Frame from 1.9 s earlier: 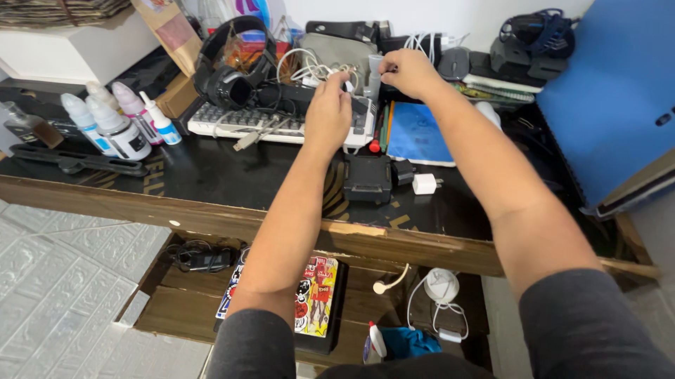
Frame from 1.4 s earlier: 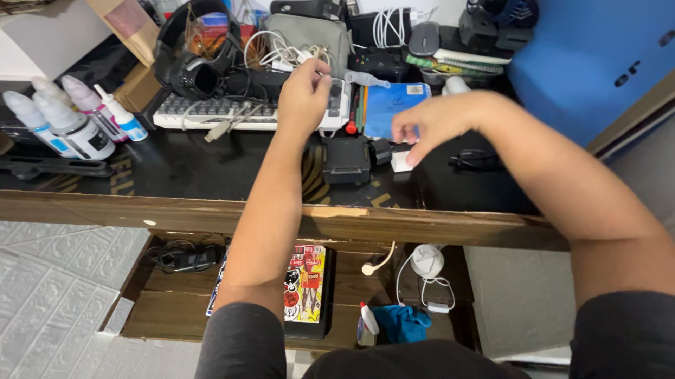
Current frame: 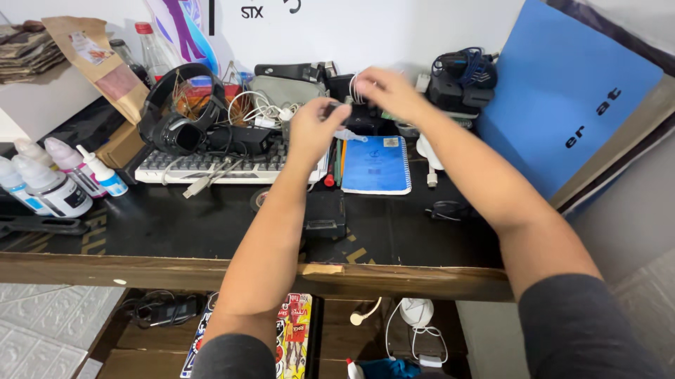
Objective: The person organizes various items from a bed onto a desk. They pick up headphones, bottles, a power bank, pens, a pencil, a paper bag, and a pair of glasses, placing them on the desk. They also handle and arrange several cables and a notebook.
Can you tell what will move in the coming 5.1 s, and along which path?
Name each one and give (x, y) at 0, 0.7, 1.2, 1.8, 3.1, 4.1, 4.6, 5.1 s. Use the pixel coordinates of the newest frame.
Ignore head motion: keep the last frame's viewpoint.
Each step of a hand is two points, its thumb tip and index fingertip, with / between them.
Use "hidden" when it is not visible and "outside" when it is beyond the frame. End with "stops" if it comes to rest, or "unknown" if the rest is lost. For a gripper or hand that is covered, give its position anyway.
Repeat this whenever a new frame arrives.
black boxy power bank: (325, 214) (325, 214) (325, 214) (322, 218) (413, 117) (396, 141) stops
blue spiral notebook: (376, 164) (376, 164) (376, 164) (376, 164) (388, 121) (354, 140) (352, 123) (513, 125)
left hand: (347, 109)/(342, 107) (353, 117)/(338, 97) (350, 118)/(337, 95) (294, 97)/(303, 95) (381, 152)/(395, 135) (340, 130)/(342, 119) (323, 112)/(321, 106) (524, 150)/(519, 92)
right hand: (356, 86)/(353, 83) (422, 90)/(415, 79) (423, 90)/(420, 83) (326, 236)/(307, 185) (413, 119)/(419, 102) (405, 160)/(402, 135) (396, 128)/(398, 115) (506, 143)/(525, 107)

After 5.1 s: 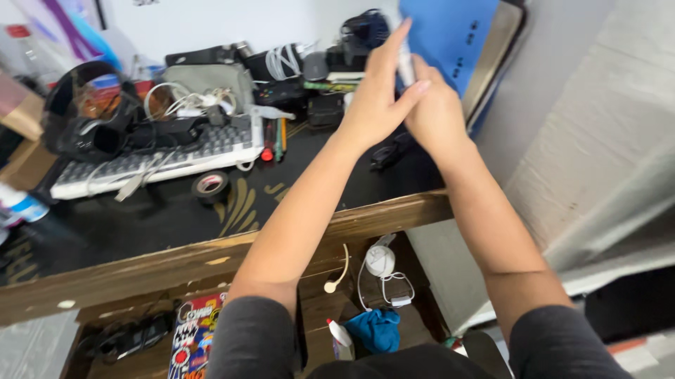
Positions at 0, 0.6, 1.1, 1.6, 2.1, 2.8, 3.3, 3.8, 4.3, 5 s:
small grey tube: (270, 112) (270, 112) (270, 112) (270, 112) (270, 112) (270, 112) (270, 112) (270, 112) (265, 113) (286, 108)
blue spiral notebook: (406, 66) (484, 130) (508, 159) (508, 157) (503, 148) (477, 126) stops
large blue folder: (456, 47) (456, 47) (448, 53) (448, 59) (446, 56) (446, 70) (440, 72) stops
left hand: (418, 85)/(401, 35) (433, 110)/(428, 68) (474, 149)/(449, 70) (458, 142)/(443, 72) (452, 137)/(432, 71) (456, 148)/(431, 79) (303, 174)/(293, 160) (287, 180)/(282, 167) stops
right hand: (406, 84)/(413, 50) (489, 164)/(509, 150) (502, 195)/(527, 184) (504, 193)/(531, 178) (500, 177)/(536, 155) (470, 166)/(478, 135) (349, 136)/(341, 117) (342, 117)/(328, 99) (296, 124)/(285, 116) (293, 126)/(286, 117)

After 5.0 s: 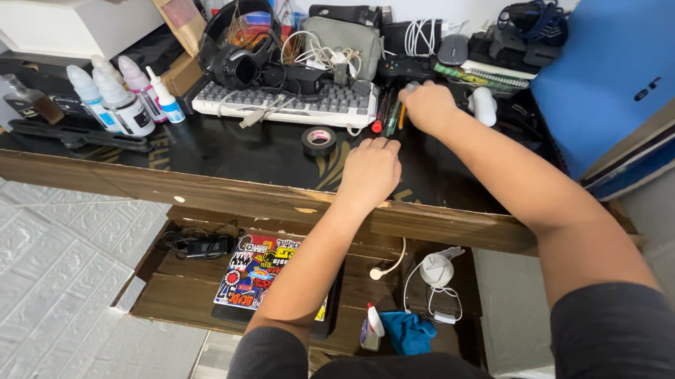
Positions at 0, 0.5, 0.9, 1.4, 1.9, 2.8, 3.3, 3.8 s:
black tape roll: (319, 140) (321, 136) (408, 139) (439, 120) (435, 116) (435, 116) (435, 116) hidden
black glasses: (507, 165) (507, 165) (507, 165) (507, 165) (524, 171) (427, 138) (443, 137) hidden
left hand: (394, 159)/(394, 147) (327, 141)/(312, 126) (403, 159)/(407, 139) (426, 132)/(428, 118) (425, 89)/(426, 88) (434, 91)/(437, 87) (413, 141)/(426, 120) (369, 289)/(359, 274)
right hand: (410, 108)/(407, 97) (479, 114)/(475, 100) (499, 123)/(497, 110) (500, 127)/(496, 118) (493, 191)/(513, 177) (456, 139)/(439, 120) (460, 150)/(452, 122) (403, 367)/(385, 366)

